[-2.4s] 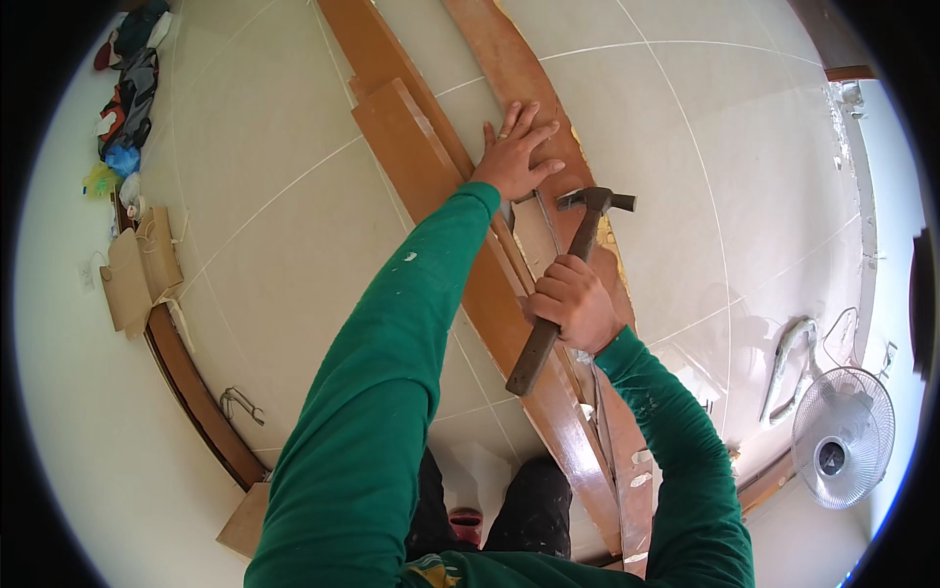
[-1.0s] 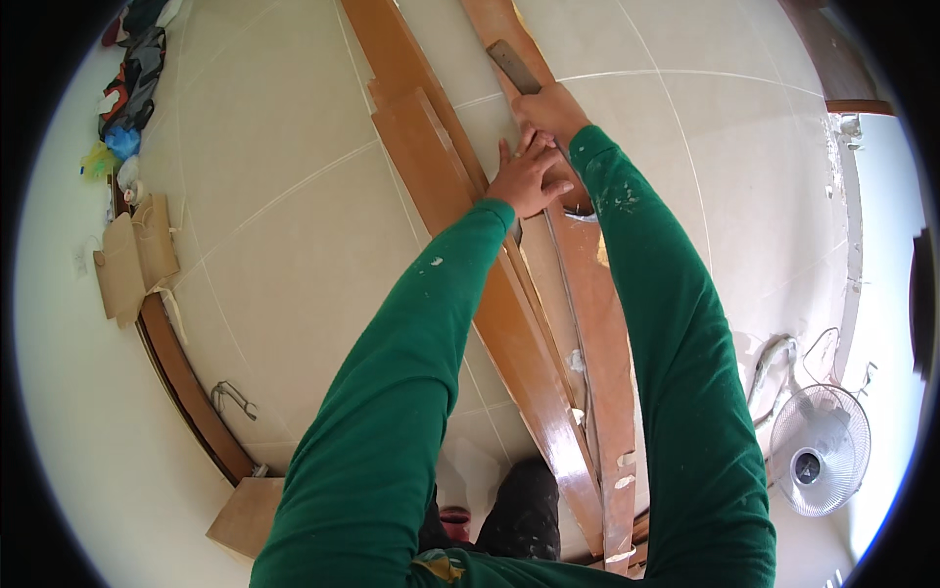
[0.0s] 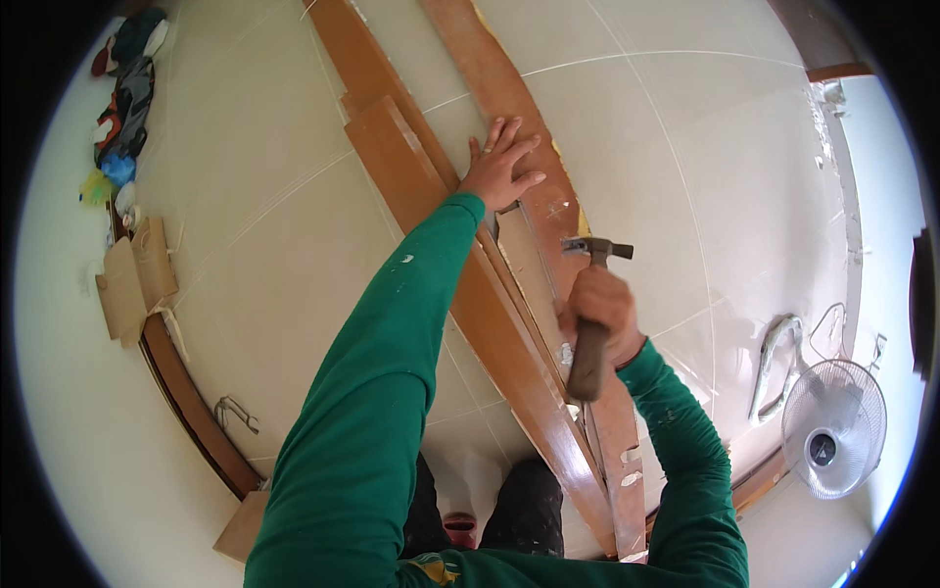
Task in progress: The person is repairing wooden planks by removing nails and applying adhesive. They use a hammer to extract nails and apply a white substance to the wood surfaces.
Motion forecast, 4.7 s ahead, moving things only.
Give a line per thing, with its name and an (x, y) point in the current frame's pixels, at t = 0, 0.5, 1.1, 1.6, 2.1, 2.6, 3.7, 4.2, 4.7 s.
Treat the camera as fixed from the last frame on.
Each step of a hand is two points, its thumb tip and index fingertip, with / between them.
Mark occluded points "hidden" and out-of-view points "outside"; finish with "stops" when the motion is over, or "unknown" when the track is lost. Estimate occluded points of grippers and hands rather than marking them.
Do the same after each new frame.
claw hammer: (595, 294) (724, 402) (691, 408) (694, 381) (692, 392) stops
long reddish-brown plank with white patches: (566, 250) (566, 250) (566, 250) (607, 361) (636, 494) (593, 460) (527, 342) (539, 391) (536, 379)
left hand: (541, 175)/(536, 137) (525, 164)/(526, 126) (581, 383)/(625, 361) (592, 371)/(621, 369) (564, 385)/(617, 378) (503, 325)/(552, 314) (436, 203)/(481, 194) (394, 297)/(405, 253) (405, 462)/(413, 428)
right hand: (562, 307)/(580, 315) (725, 376)/(721, 390) (700, 378)/(697, 385) (684, 379)/(707, 372) (610, 543)/(647, 527) (601, 534)/(633, 515) (573, 497)/(612, 471) (552, 448)/(585, 419) (541, 435)/(581, 403)

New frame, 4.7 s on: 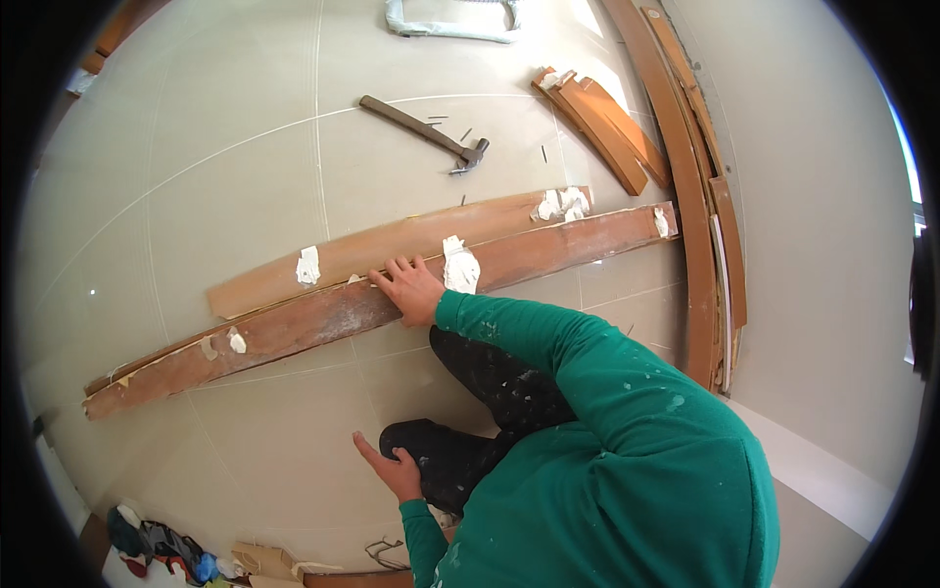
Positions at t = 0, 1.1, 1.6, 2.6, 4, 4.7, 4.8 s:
long reddish-brown plank with white patches: (360, 306) (427, 329) stops
short wooden plank with nails: hidden (681, 453) (681, 453) (708, 420) (749, 362) (361, 549) (367, 557)
left hand: (395, 452)/(355, 433) (382, 462)/(360, 450) (371, 419)/(353, 404) (379, 336)/(362, 322) (556, 404)/(587, 323) outside outside
right hand: (409, 316)/(374, 272) (664, 333)/(689, 308) (691, 348)/(712, 331) (713, 410)/(737, 388) (797, 368)/(806, 322) (537, 329)/(524, 309) (527, 321)/(515, 300)

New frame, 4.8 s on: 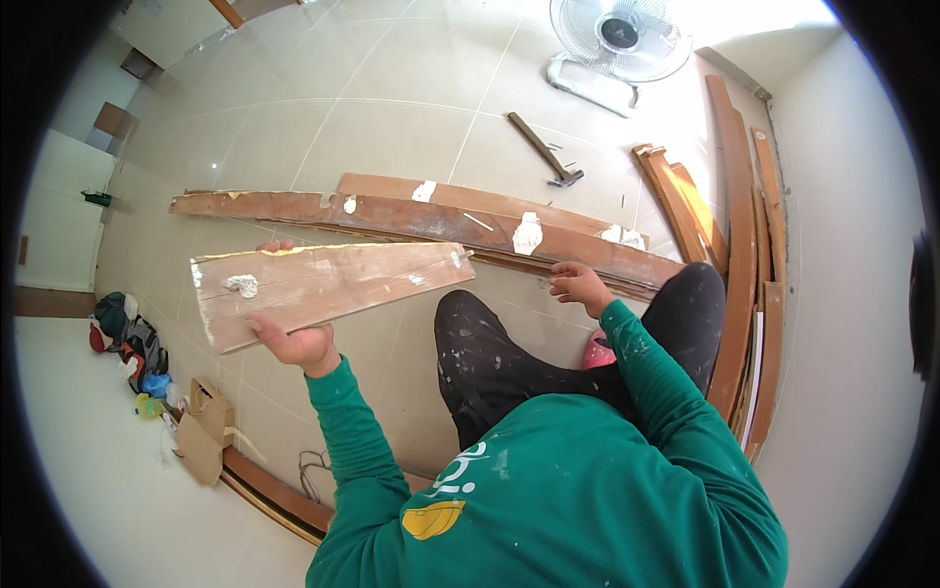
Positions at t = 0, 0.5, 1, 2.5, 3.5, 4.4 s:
claw hammer: (542, 148) (542, 148) (542, 148) (558, 115) (563, 24) (544, 107)
short wooden plank with nails: (331, 287) (386, 174) (402, 188) (466, 87) (504, 102) (475, 153)
left hand: (248, 317)/(250, 250) (371, 163)/(346, 117) (420, 189)/(376, 160) (505, 110)/(438, 66) (575, 148)/(462, 81) (543, 194)/(434, 118)
right hand: (553, 281)/(552, 271) (552, 246)/(550, 239) (552, 198)/(540, 178) (586, 135)/(566, 123) (553, 80)/(570, 40) (540, 109)/(523, 153)

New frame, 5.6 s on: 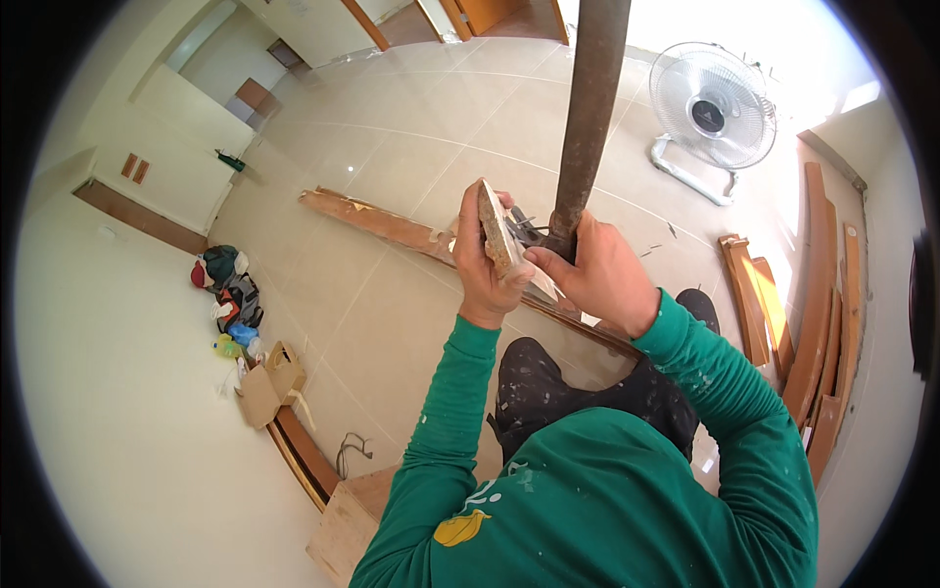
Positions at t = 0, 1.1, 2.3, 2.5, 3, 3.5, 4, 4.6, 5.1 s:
claw hammer: (579, 154) (590, 209) (613, 198) (613, 201) (595, 148) (589, 166) (595, 190) (611, 189) (594, 167)
short wooden plank with nails: (501, 235) (507, 250) (518, 247) (524, 248) (530, 223) (517, 225) (529, 219) (524, 231) (516, 232)
left hand: (534, 277)/(479, 178) (522, 286)/(473, 188) (536, 287)/(483, 184) (551, 293)/(494, 187) (570, 245)/(492, 168) (542, 230)/(487, 157) (554, 249)/(500, 164) (538, 260)/(499, 167) (525, 255)/(489, 167)
right hand: (539, 255)/(561, 228) (543, 274)/(553, 288) (557, 248)/(566, 273) (559, 243)/(566, 268) (559, 229)/(580, 206) (545, 195)/(548, 236) (574, 199)/(558, 240) (580, 197)/(557, 229) (561, 198)/(602, 173)

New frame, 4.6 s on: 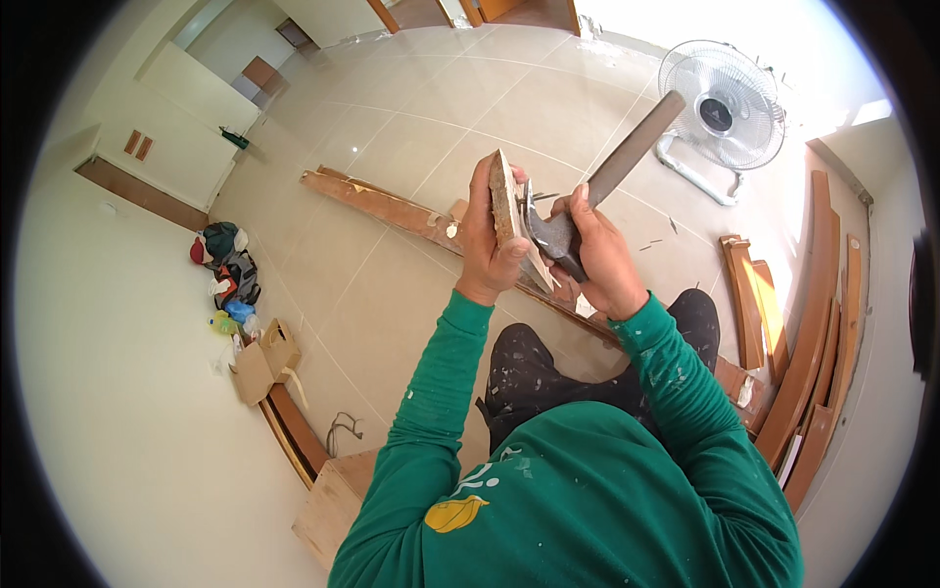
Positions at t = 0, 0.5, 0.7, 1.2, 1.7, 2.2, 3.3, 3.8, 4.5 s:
claw hammer: (605, 179) (589, 156) (592, 160) (590, 161) (596, 182) (586, 198) (604, 160) (576, 132) (523, 233)
short wooden plank with nails: (514, 218) (506, 219) (499, 218) (490, 217) (481, 217) (480, 214) (487, 218) (479, 218) (465, 193)
left hand: (525, 247)/(492, 153) (513, 241)/(483, 152) (507, 235)/(477, 151) (493, 234)/(472, 149) (477, 233)/(468, 149) (464, 230)/(470, 149) (482, 234)/(491, 147) (473, 235)/(480, 149) (448, 221)/(467, 145)
right hand: (573, 186)/(549, 217) (554, 186)/(598, 163) (542, 192)/(561, 156) (566, 207)/(557, 177) (564, 210)/(563, 191) (563, 216)/(561, 200) (583, 189)/(590, 184) (558, 165)/(565, 159) (520, 235)/(516, 222)

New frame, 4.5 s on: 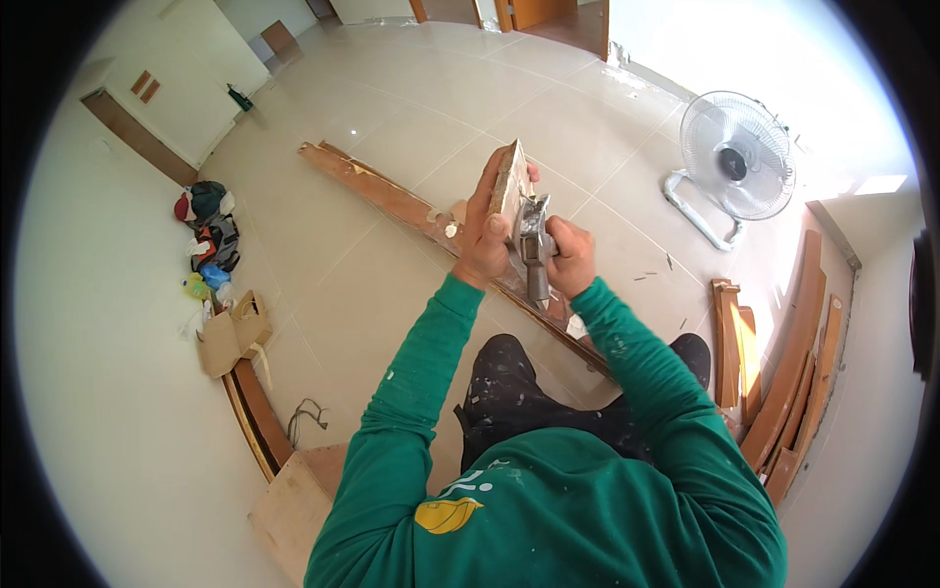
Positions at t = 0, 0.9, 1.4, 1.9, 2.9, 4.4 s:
claw hammer: (546, 247) (626, 145) (639, 231) (610, 240) (657, 185) (663, 226)
short wooden plank with nails: (511, 196) (541, 220) (548, 211) (558, 217) (529, 220) (572, 199)
left hand: (497, 222)/(515, 147) (534, 228)/(558, 150) (537, 225)/(557, 149) (549, 214)/(572, 148) (511, 215)/(541, 148) (579, 205)/(589, 142)
right hand: (543, 248)/(542, 235) (626, 185)/(630, 177) (613, 231)/(615, 224) (595, 241)/(597, 231) (643, 203)/(635, 202) (641, 227)/(646, 223)

